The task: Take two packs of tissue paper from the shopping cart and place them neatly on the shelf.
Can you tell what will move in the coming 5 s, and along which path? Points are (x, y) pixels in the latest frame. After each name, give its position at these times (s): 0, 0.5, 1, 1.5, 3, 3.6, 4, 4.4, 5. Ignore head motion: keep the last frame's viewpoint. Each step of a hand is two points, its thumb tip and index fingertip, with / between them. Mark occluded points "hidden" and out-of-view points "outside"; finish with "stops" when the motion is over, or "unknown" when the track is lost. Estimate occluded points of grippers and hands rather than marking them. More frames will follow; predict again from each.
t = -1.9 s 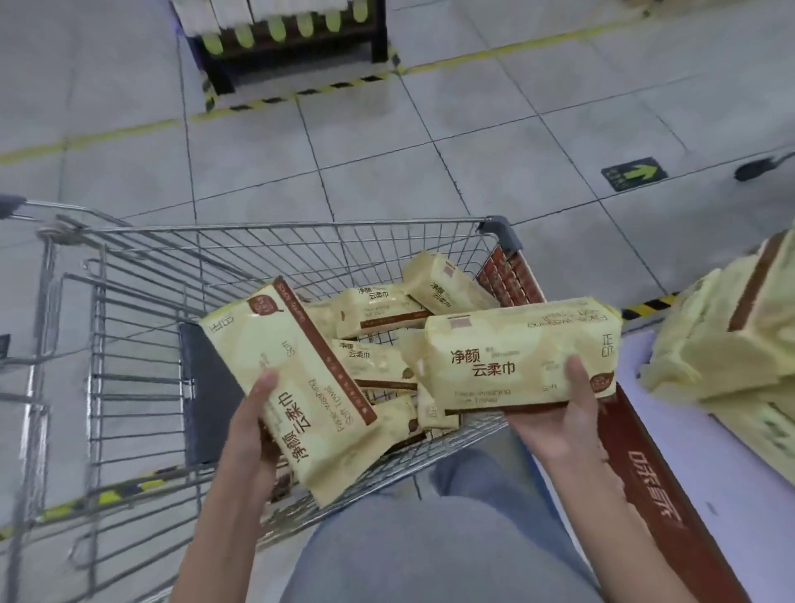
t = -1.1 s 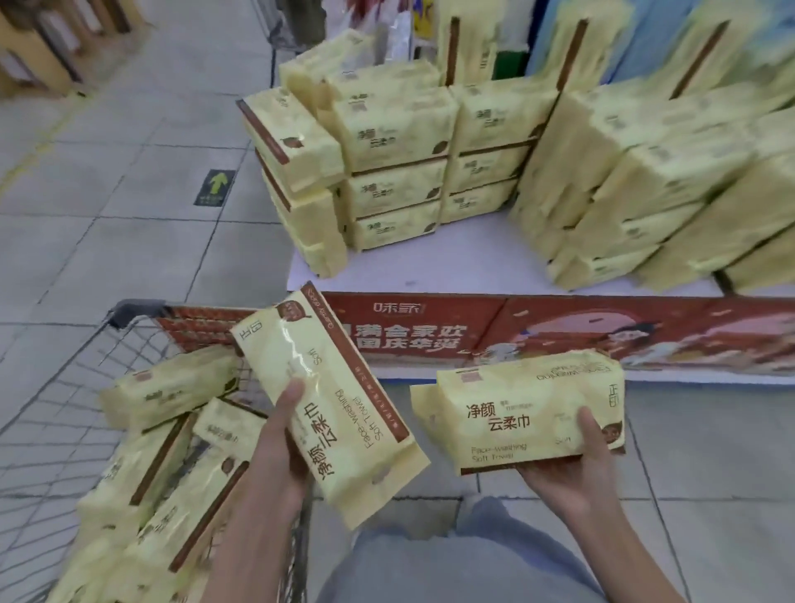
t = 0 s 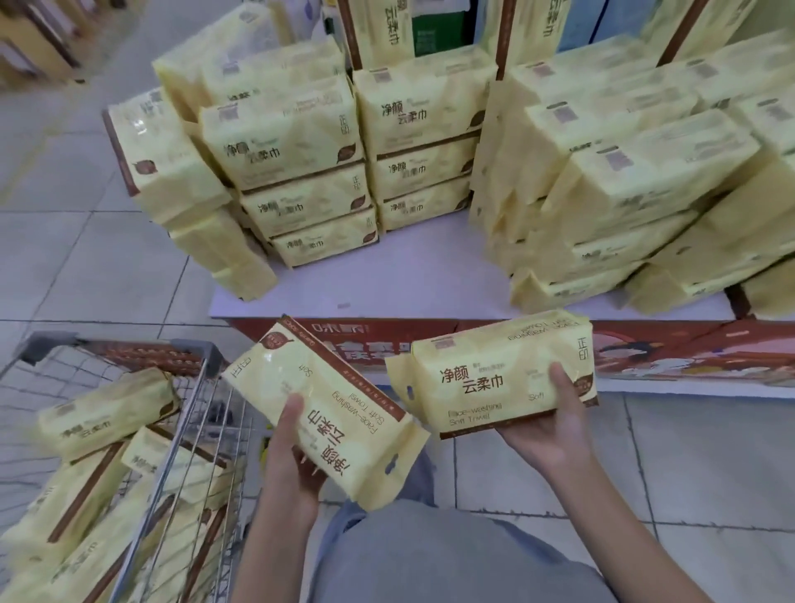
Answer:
yellow tissue pack: (327, 410) (366, 256) (427, 226) (436, 219) (432, 241) stops
yellow tissue pack: (499, 373) (468, 310) (456, 307) (451, 300) (437, 190) (430, 195) stops
left hand: (304, 397)/(317, 392) (382, 235)/(338, 226) (443, 238)/(414, 203) (446, 216)/(426, 195) (386, 184)/(367, 172) (370, 300)/(352, 294) (391, 482)/(363, 490) outside outside
right hand: (544, 364)/(507, 347) (495, 273)/(467, 284) (483, 274)/(463, 290) (477, 268)/(456, 283) (443, 183)/(447, 197) (411, 282)/(406, 272) (384, 375)/(370, 368) (316, 486)/(302, 478) (192, 518)/(190, 503)

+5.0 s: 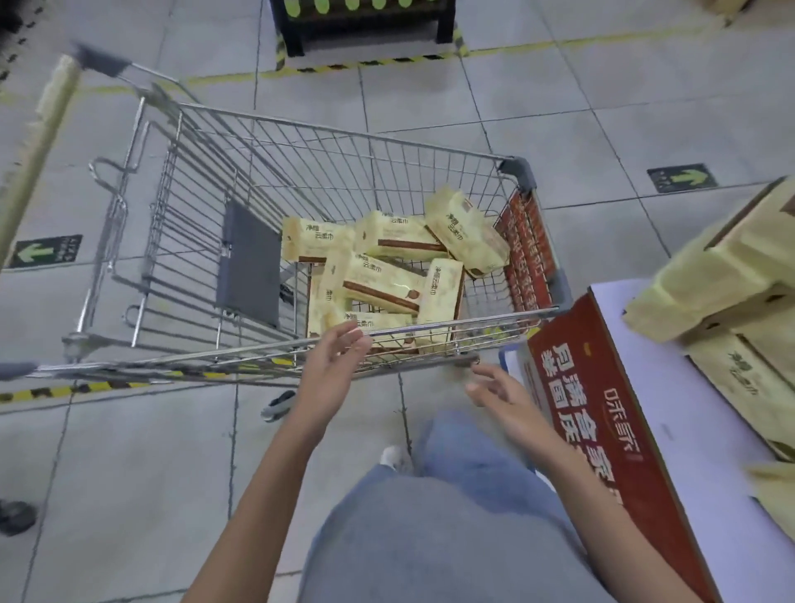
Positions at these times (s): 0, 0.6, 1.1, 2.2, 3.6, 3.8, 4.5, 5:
yellow tissue pack: (440, 302) (440, 302) (445, 292) (417, 266) (638, 396) (729, 506) outside outside
yellow tissue pack: (467, 231) (467, 231) (458, 220) (477, 232) outside outside outside outside
left hand: (367, 336)/(364, 319) (429, 231)/(419, 233) (458, 294)/(425, 291) (442, 256)/(394, 274) (618, 431)/(617, 392) (736, 572)/(689, 484) outside/(794, 531) outside
right hand: (465, 385)/(465, 369) (491, 243)/(490, 241) (465, 232)/(479, 214) (470, 229)/(495, 228) outside outside outside outside

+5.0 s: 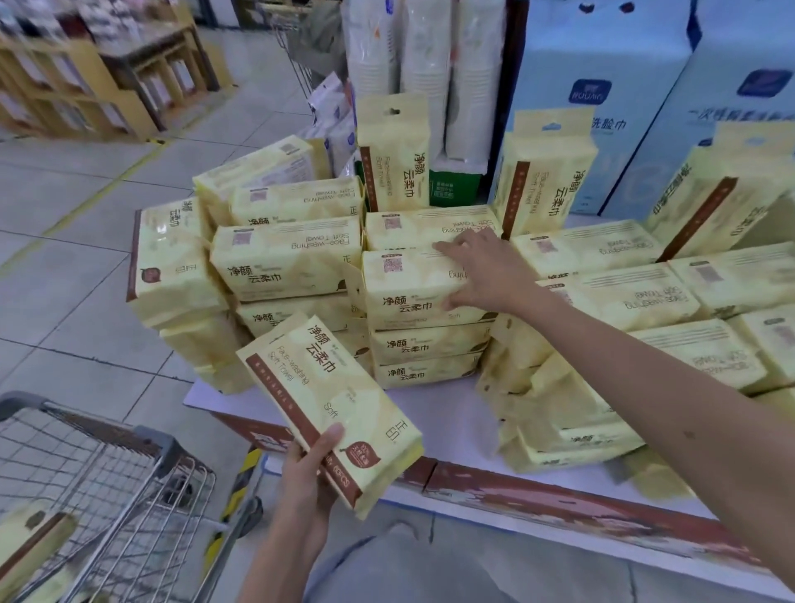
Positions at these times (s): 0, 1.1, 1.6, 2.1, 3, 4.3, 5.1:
yellow tissue pack: (330, 408) (373, 413) (400, 404) (431, 399) (439, 402) stops
left hand: (354, 430)/(337, 408) (300, 399)/(270, 398) (368, 398)/(356, 388) (398, 405)/(374, 376) (380, 455)/(348, 432) outside outside
right hand: (439, 305)/(436, 238) (409, 418)/(434, 409) (439, 388)/(454, 384) (456, 394)/(476, 393) (443, 454)/(457, 423) outside outside

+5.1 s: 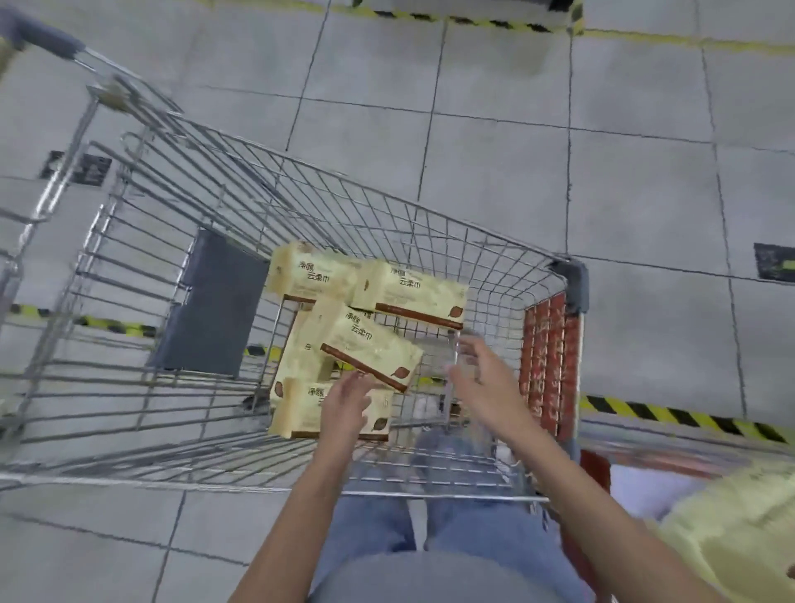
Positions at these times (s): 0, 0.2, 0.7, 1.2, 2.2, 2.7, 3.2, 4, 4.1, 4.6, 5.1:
yellow tissue pack: (363, 343) (363, 343) (358, 344) (361, 346) (273, 364) (363, 409) outside outside outside outside outside
yellow tissue pack: (412, 295) (412, 295) (405, 302) (410, 307) (480, 385) outside outside outside outside outside outside
left hand: (372, 376)/(357, 370) (360, 362)/(356, 371) (372, 338)/(355, 347) (369, 339)/(353, 345) (252, 364)/(278, 343) (344, 445)/(383, 395) outside outside outside outside outside
right hand: (443, 360)/(450, 333) (424, 309)/(429, 288) (392, 310)/(394, 271) (391, 316)/(402, 280) (446, 392)/(498, 362) outside outside outside outside outside outside

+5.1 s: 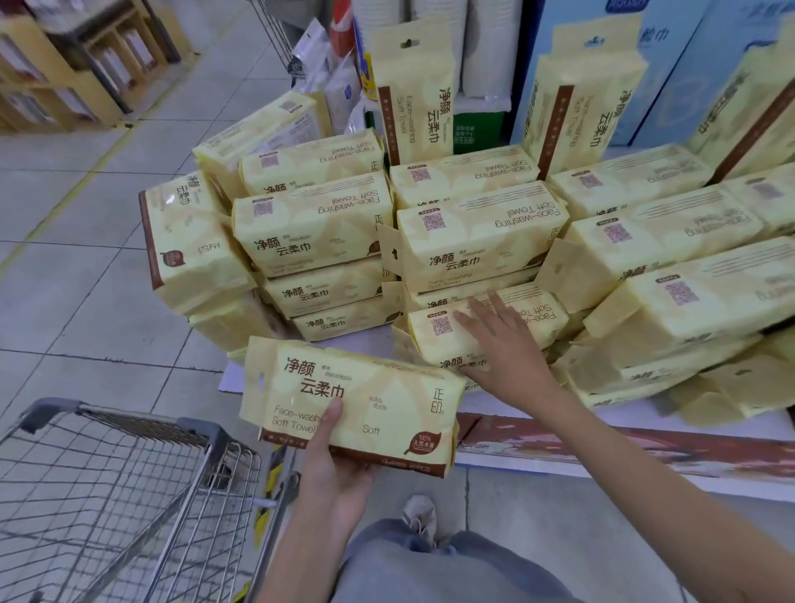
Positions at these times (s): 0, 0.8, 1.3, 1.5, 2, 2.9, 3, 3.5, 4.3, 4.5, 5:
yellow tissue pack: (354, 404) (470, 302) (481, 295) (482, 294) (469, 302) stops
yellow tissue pack: (484, 329) (474, 359) stops
left hand: (348, 395)/(349, 383) (399, 287)/(380, 276) (453, 315)/(404, 287) (455, 318)/(408, 294) (424, 331)/(352, 317) outside outside outside outside outside outside
right hand: (458, 367)/(457, 310) (555, 273)/(540, 279) (535, 272)/(565, 270) (537, 270)/(573, 269) (523, 330)/(565, 305) outside outside outside outside outside outside

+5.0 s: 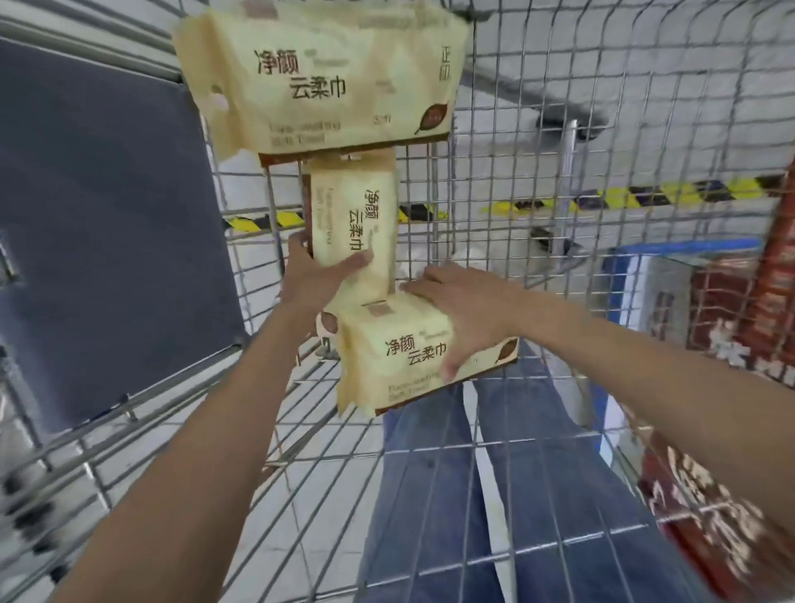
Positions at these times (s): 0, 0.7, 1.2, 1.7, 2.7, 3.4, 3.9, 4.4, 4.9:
yellow tissue pack: (353, 236) (347, 274) (176, 457) hidden hidden outside outside outside outside
yellow tissue pack: (422, 346) (464, 320) outside hidden outside outside outside outside outside
left hand: (370, 254)/(321, 235) (381, 292)/(303, 248) (192, 528)/(142, 359) unknown
right hand: (439, 380)/(400, 287) (483, 383)/(477, 271) (774, 558)/outside unknown

